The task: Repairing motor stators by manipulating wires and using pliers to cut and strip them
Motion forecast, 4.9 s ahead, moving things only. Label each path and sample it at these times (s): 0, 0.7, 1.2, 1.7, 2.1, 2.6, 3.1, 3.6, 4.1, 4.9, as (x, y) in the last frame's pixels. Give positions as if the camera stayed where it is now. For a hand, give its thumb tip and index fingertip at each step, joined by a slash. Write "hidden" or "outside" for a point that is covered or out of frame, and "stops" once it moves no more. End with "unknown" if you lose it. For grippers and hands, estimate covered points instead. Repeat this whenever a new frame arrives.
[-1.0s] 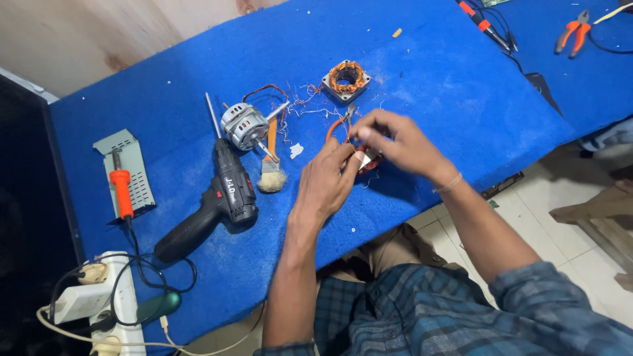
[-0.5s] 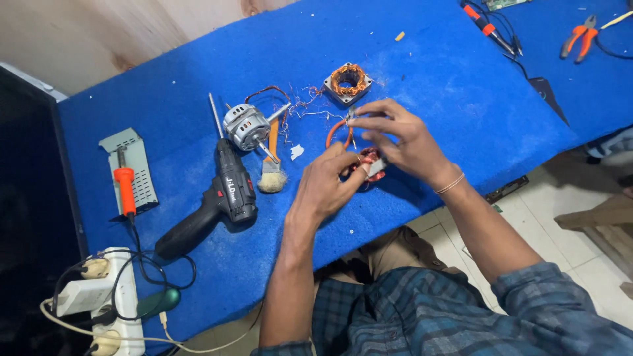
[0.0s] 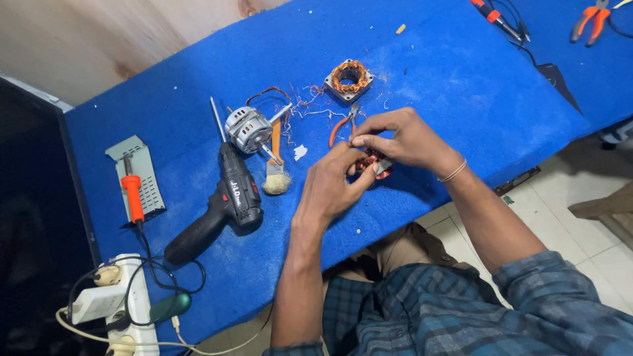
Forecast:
left hand: (376, 168)/(368, 163) (374, 163)/(369, 150) (372, 162)/(363, 143) (376, 161)/(377, 142) (368, 157)/(377, 142) (366, 154)/(374, 139) (367, 157)/(372, 144) (363, 156)/(367, 148) stops
right hand: (354, 143)/(348, 141) (368, 141)/(358, 151) (375, 131)/(362, 126) (371, 136)/(361, 126) (370, 136)/(367, 133) (376, 135)/(362, 127) (367, 132)/(362, 128) (379, 110)/(375, 107) (371, 113)/(366, 112) (370, 107)/(365, 107)

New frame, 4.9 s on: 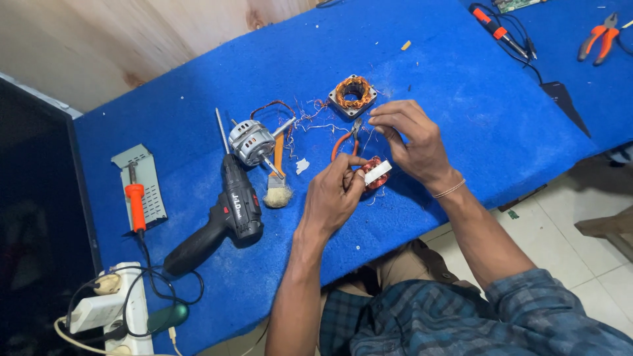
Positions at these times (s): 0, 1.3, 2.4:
left hand: (359, 175)/(366, 166) (360, 176)/(363, 149) (356, 173)/(360, 142)
right hand: (372, 126)/(367, 126) (365, 150)/(362, 154) (361, 152)/(361, 143)

